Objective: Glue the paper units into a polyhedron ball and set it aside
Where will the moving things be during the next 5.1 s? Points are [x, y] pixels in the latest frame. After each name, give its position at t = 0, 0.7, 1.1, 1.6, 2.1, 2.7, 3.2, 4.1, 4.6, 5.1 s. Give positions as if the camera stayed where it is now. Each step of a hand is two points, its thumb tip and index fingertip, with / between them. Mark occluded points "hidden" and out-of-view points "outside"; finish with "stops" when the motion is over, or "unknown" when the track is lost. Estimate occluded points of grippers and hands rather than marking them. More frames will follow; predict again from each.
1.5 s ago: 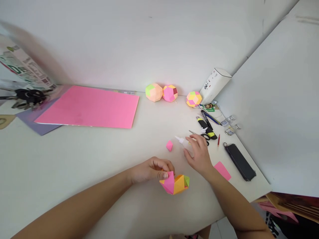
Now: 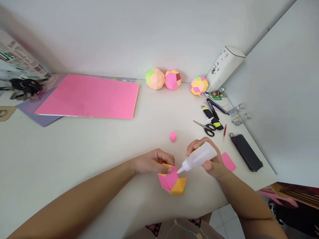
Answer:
partly assembled multicolored paper ball: [172, 181] [172, 184] [172, 184] [172, 184] [172, 184] [172, 184] [175, 181] [176, 181] [176, 177] [176, 175]
white glue bottle: [200, 156] [201, 162] [201, 161] [203, 164] [202, 163] [202, 164] [195, 137] [189, 138] stops
small folded pink paper unit: [173, 136] [173, 136] [173, 136] [173, 136] [173, 136] [173, 136] [173, 136] [171, 137] [179, 157] [178, 161]
left hand: [172, 172]/[173, 175] [173, 175]/[173, 177] [172, 176]/[174, 178] [172, 176]/[174, 177] [171, 176]/[173, 177] [171, 176]/[173, 177] [170, 177]/[169, 177] [171, 179]/[172, 178] [171, 172]/[173, 173] [171, 169]/[172, 170]
right hand: [208, 168]/[196, 149] [208, 178]/[198, 154] [207, 177]/[199, 154] [207, 183]/[199, 158] [205, 180]/[200, 157] [205, 179]/[199, 158] [194, 139]/[201, 139] [175, 138]/[174, 137] [184, 157]/[184, 154] [184, 162]/[183, 158]

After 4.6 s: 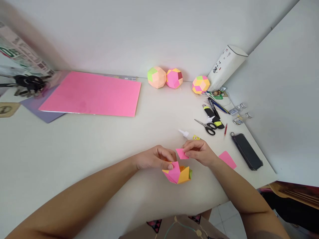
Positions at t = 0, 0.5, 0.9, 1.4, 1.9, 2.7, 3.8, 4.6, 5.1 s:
partly assembled multicolored paper ball: [177, 173] [177, 172] [177, 172] [177, 172] [176, 173] [178, 161] [176, 169] [175, 167] [174, 162]
small folded pink paper unit: [181, 153] [180, 157] [179, 160] [180, 164] [180, 165] hidden hidden hidden hidden
left hand: [173, 169]/[174, 170] [173, 166]/[174, 167] [173, 166]/[173, 167] [173, 167]/[171, 169] [173, 168]/[171, 170] [173, 156]/[171, 161] [178, 163]/[175, 158] [175, 160]/[173, 162] [174, 150]/[173, 153]
right hand: [186, 155]/[185, 152] [185, 159]/[184, 155] [185, 162]/[183, 159] [185, 165]/[183, 163] [184, 166]/[181, 165] [187, 159]/[180, 143] [184, 161]/[181, 154] [192, 142]/[187, 139] [193, 138]/[194, 128]

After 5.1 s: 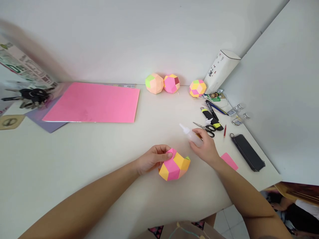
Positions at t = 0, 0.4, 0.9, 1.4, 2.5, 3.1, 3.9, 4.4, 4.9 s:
partly assembled multicolored paper ball: [174, 166] [174, 168] [175, 171] [175, 172] [175, 172] [174, 172] [174, 171] [174, 173] [175, 179]
white glue bottle: [193, 137] [202, 146] [200, 153] [201, 161] [201, 162] [200, 167] [187, 140] [189, 138] [189, 138]
left hand: [173, 154]/[172, 157] [174, 155]/[173, 159] [175, 157]/[176, 163] [177, 159]/[174, 166] [177, 159]/[175, 166] [176, 158]/[175, 165] [174, 159]/[173, 164] [174, 164]/[175, 168] [174, 167]/[175, 169]
right hand: [192, 141]/[192, 131] [206, 155]/[202, 139] [203, 166]/[199, 146] [201, 182]/[199, 154] [199, 179]/[199, 154] [197, 188]/[197, 159] [188, 145]/[190, 148] [182, 156]/[181, 156] [182, 168]/[178, 164]

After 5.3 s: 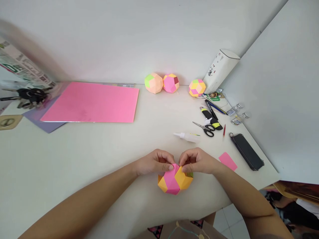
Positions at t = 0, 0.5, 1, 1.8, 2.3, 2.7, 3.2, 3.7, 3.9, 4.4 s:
partly assembled multicolored paper ball: [175, 179] [175, 179] [174, 179] [173, 182] [182, 143] [181, 146] [172, 151] [169, 151] [169, 150] [165, 155]
left hand: [173, 168]/[173, 170] [173, 169]/[173, 172] [176, 169]/[173, 173] [178, 167]/[173, 175] [164, 138]/[177, 139] [166, 139]/[182, 144] [154, 131]/[173, 135] [156, 132]/[176, 139] [158, 132]/[177, 141] [158, 133]/[176, 144]
right hand: [182, 170]/[181, 167] [182, 171]/[182, 167] [181, 170]/[182, 167] [180, 170]/[181, 166] [199, 140]/[203, 141] [194, 143]/[195, 144] [193, 148]/[189, 146] [190, 151]/[184, 144] [187, 153]/[178, 151] [183, 156]/[177, 157]

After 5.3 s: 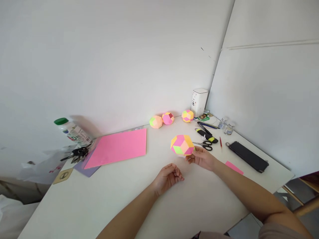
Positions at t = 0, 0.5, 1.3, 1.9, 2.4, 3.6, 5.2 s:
partly assembled multicolored paper ball: [182, 145] [186, 127] stops
white glue bottle: [191, 155] [191, 155] [191, 155] [189, 152] [195, 150] [175, 163] [173, 163]
small white glue cap: hidden hidden hidden hidden hidden [198, 138] [172, 156]
left hand: [177, 164]/[176, 172] [176, 164]/[174, 172] [178, 168]/[177, 173] [176, 165]/[173, 172] [179, 166]/[178, 172] [180, 170]/[179, 162] [176, 170]/[178, 163]
right hand: [192, 151]/[190, 153] [188, 130]/[189, 129] [195, 187]/[191, 191] [194, 156]/[188, 149] [194, 154]/[194, 148] [199, 136]/[196, 137] [174, 172]/[165, 164]

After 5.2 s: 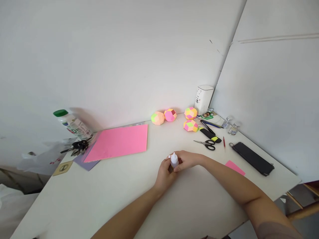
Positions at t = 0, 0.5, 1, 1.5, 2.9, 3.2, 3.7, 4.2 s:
white glue bottle: [174, 161] [177, 147] [203, 126] hidden [201, 127] stops
pink paper pack in clear plastic sleeve: [119, 141] [119, 141] [119, 141] [118, 141] [140, 167] [139, 167] [147, 160] [152, 167]
small white glue cap: [174, 155] [178, 139] [204, 120] hidden [203, 120] stops
left hand: [177, 169]/[179, 161] [175, 167]/[175, 156] [181, 174]/[184, 171] [149, 149]/[141, 144] [171, 175]/[169, 182] [172, 177]/[170, 184] [157, 169]/[158, 167] [119, 158]/[120, 156]
right hand: [175, 171]/[167, 161] [175, 155]/[173, 148] [197, 131]/[203, 127] unknown

